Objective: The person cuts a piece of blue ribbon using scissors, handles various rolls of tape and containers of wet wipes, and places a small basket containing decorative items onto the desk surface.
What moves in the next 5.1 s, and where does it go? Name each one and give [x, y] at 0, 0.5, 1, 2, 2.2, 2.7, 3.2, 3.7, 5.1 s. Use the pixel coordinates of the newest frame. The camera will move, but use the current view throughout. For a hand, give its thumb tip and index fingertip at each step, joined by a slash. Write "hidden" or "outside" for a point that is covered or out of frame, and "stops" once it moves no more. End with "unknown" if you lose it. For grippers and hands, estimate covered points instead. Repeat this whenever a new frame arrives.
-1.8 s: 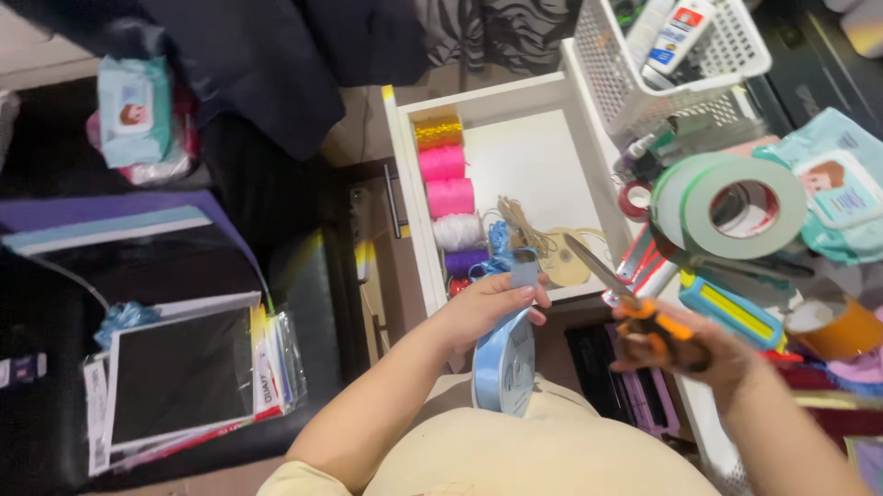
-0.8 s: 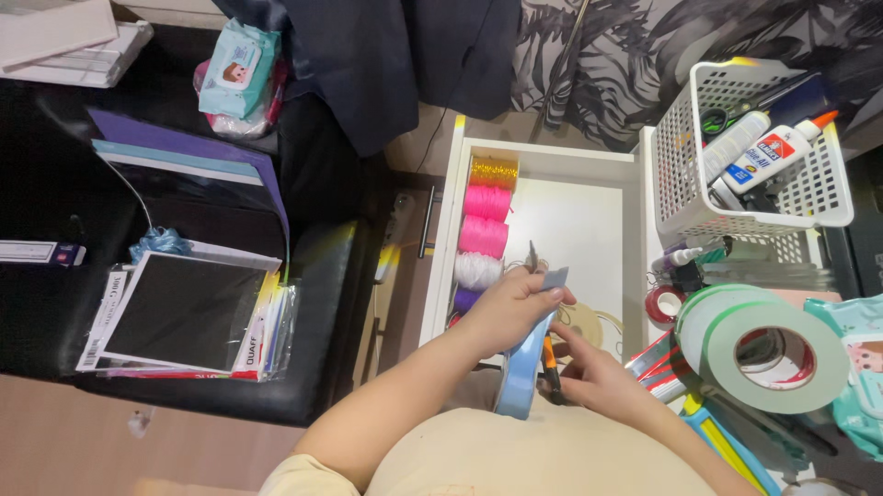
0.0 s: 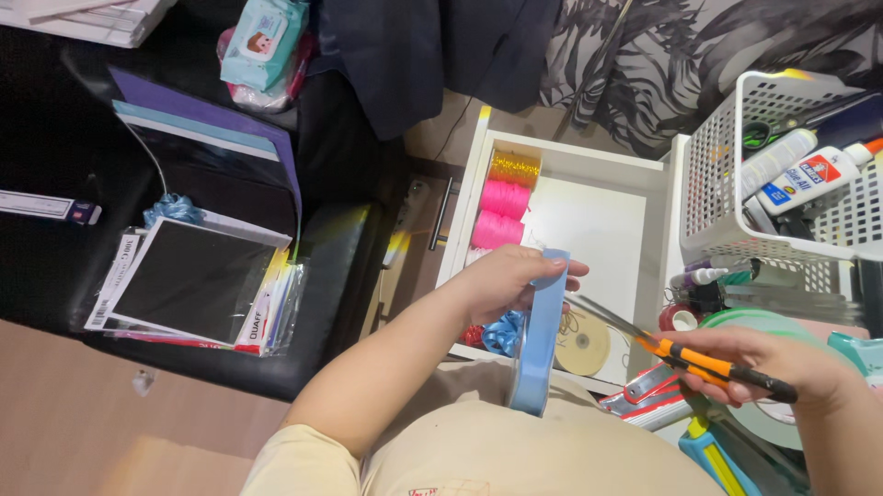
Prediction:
orange and black scissors: [676, 353] [661, 334] [659, 335] [660, 356] [659, 359] [663, 363] [658, 363] [666, 367] [738, 397]
blue ribbon spool: [531, 369] [536, 373] [537, 378] [548, 395] stops
left hand: [563, 262]/[583, 272] [576, 268]/[595, 280] [579, 273]/[596, 287] [597, 290]/[613, 309] [593, 288]/[612, 308] [596, 289]/[615, 308] [600, 287]/[615, 307] [592, 285]/[610, 304] [595, 288]/[579, 316]
right hand: [729, 394]/[665, 341] [703, 370]/[634, 326] [709, 366]/[632, 327] [717, 400]/[626, 343] [714, 401]/[624, 346] [715, 410]/[624, 350] [722, 418]/[615, 348] [713, 423]/[630, 359] [821, 447]/[753, 454]

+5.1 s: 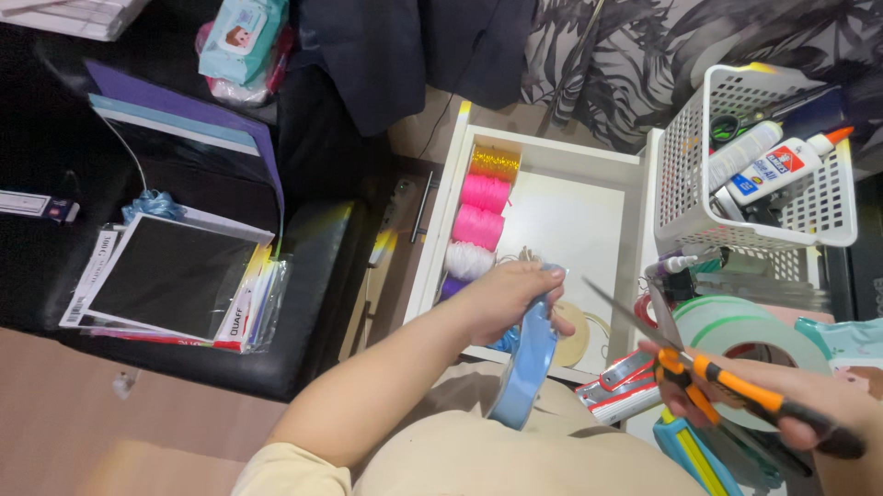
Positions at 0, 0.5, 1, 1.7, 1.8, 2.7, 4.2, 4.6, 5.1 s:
orange and black scissors: [697, 369] [644, 351] [638, 348] [659, 316] [632, 316] [558, 337] [486, 283] [478, 273] [482, 269]
blue ribbon spool: [521, 379] [530, 393] [528, 390] [524, 379] [522, 375] [507, 329] [484, 244] stops
left hand: [564, 270]/[549, 298] [603, 330]/[550, 320] [597, 321]/[542, 315] [566, 309]/[566, 308] [557, 299]/[563, 298] [491, 286]/[497, 302] [455, 224]/[465, 224] [460, 225]/[470, 236] [456, 220]/[466, 238]
right hand: [769, 410]/[713, 426] [661, 423]/[652, 303] [659, 419]/[648, 305] [625, 371]/[628, 329] [599, 359]/[604, 320] [550, 356]/[548, 302] [499, 302]/[467, 305] [476, 294]/[462, 293] [477, 295]/[466, 291]

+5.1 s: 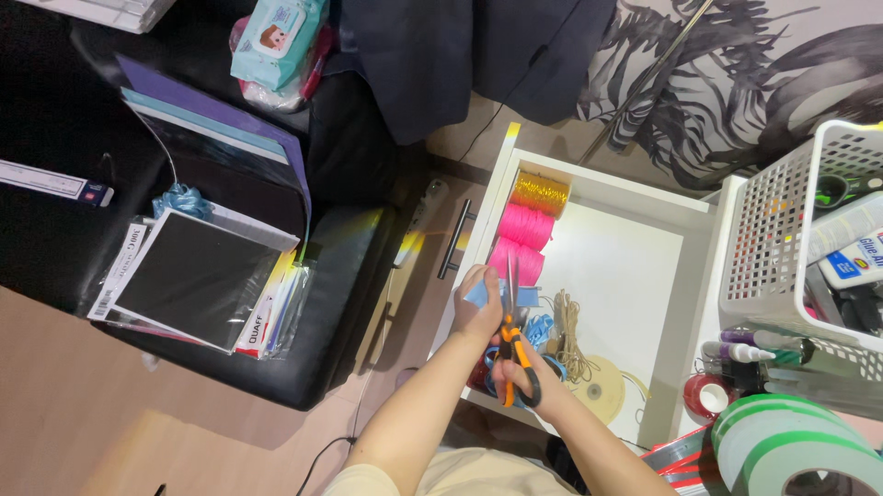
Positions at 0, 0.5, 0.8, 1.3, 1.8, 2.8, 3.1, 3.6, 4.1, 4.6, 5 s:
orange and black scissors: [512, 335] [575, 358] [570, 359] [595, 372] stops
blue ribbon spool: [523, 296] [530, 336] [541, 367] [551, 388] [565, 373] [545, 382] [542, 378] [541, 376] [531, 374] stops
short piece of blue ribbon: [477, 293] [477, 290] [496, 312] [509, 335] [369, 338] hidden hidden hidden hidden hidden hidden
left hand: [488, 268]/[497, 284] [506, 270]/[515, 301] [539, 302]/[536, 315] [545, 328]/[544, 333] [389, 353]/[364, 339] [546, 368]/[535, 359] [558, 355]/[547, 349] [560, 361]/[555, 354] [555, 349]/[549, 344] [559, 339]/[553, 336] [548, 387]/[558, 354]
right hand: [503, 363]/[491, 346] [570, 391]/[596, 377] [571, 396]/[597, 379] [555, 416]/[561, 379] [573, 396]/[591, 371] [530, 399]/[556, 377] [517, 382]/[544, 379] [522, 384]/[554, 358] [500, 391]/[539, 362] [522, 360]/[526, 352] [522, 361]/[535, 371]

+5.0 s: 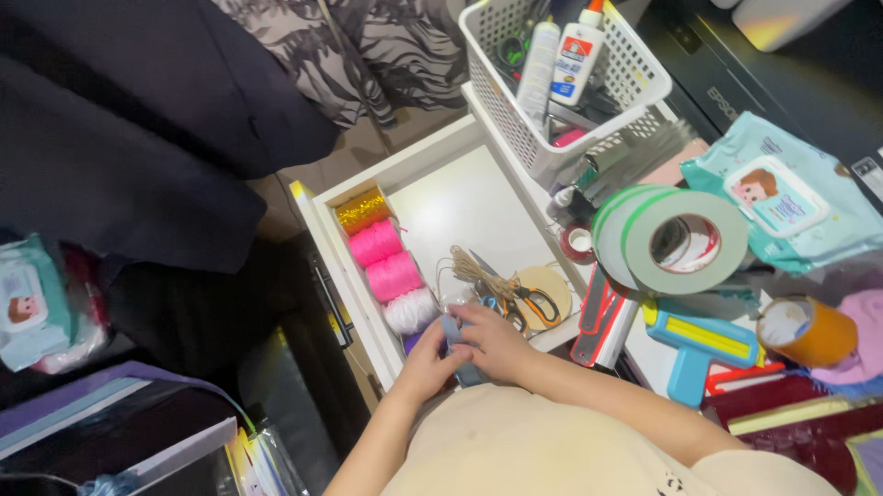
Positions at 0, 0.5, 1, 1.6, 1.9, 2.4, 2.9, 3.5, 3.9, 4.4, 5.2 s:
stack of green tape rolls: [673, 241] [673, 241] [673, 241] [666, 236] [665, 238] [685, 220] [867, 141] stops
brown packing tape roll: [806, 332] [806, 332] [806, 332] [806, 332] [806, 332] [806, 332] [806, 332] [806, 332] [800, 323] [643, 309] [498, 372]
left hand: [477, 349]/[467, 317] [476, 350]/[475, 322] [461, 332]/[468, 322] [463, 330]/[468, 320] [461, 331]/[466, 322] [460, 333]/[464, 324] [464, 331]/[463, 329] [441, 321]/[441, 332] [439, 315]/[432, 316] [411, 333]/[402, 324] [486, 394]/[490, 361]
right hand: [449, 349]/[466, 344] [452, 336]/[468, 335] [522, 358]/[517, 346] [626, 294]/[652, 251] [632, 290]/[619, 251] [644, 270]/[639, 239] [763, 202]/[794, 136] [859, 260]/outside [812, 326]/[836, 310] [663, 314]/[662, 266] [504, 347]/[485, 349]

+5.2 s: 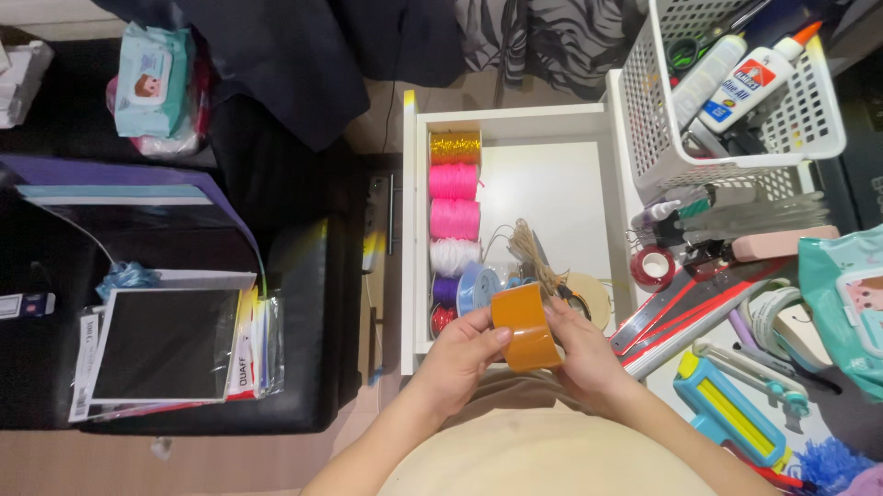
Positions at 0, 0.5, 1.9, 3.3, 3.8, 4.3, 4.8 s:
brown packing tape roll: [524, 327] [522, 339] [547, 337] [575, 310] [500, 303] [510, 370] [434, 389]
left hand: [511, 331]/[526, 309] [504, 347]/[523, 316] [515, 348]/[524, 334] [543, 344]/[545, 331] [487, 343]/[461, 312] [503, 373]/[501, 359] [425, 379]/[432, 374]
right hand: [542, 307]/[522, 302] [536, 329]/[528, 307] [569, 338]/[557, 358] [557, 361]/[545, 353] [510, 335]/[503, 334] [517, 372]/[503, 367] [442, 388]/[448, 391]

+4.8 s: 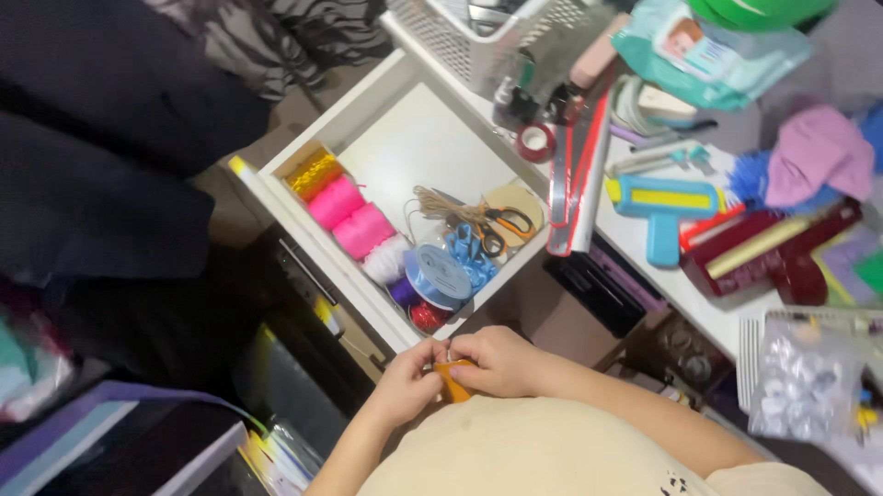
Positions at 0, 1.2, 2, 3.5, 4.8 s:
teal wet wipes pack: [706, 52] [706, 52] [706, 52] [846, 109] [634, 130]
brown packing tape roll: [451, 379] hidden [727, 176] stops
pink cloth: [820, 156] [820, 156] [820, 156] [820, 156] [827, 136]
fluffy blue yarn bundle: [759, 176] [759, 176] [759, 176] hidden outside
left hand: [436, 379]/[438, 370] [468, 301]/[463, 281] [476, 303]/[463, 285] [435, 304]/[427, 286] [453, 293]/[446, 274]
right hand: [453, 373]/[460, 370] [693, 156]/[708, 170] [654, 107]/[662, 121] outside [858, 162]/[852, 141]

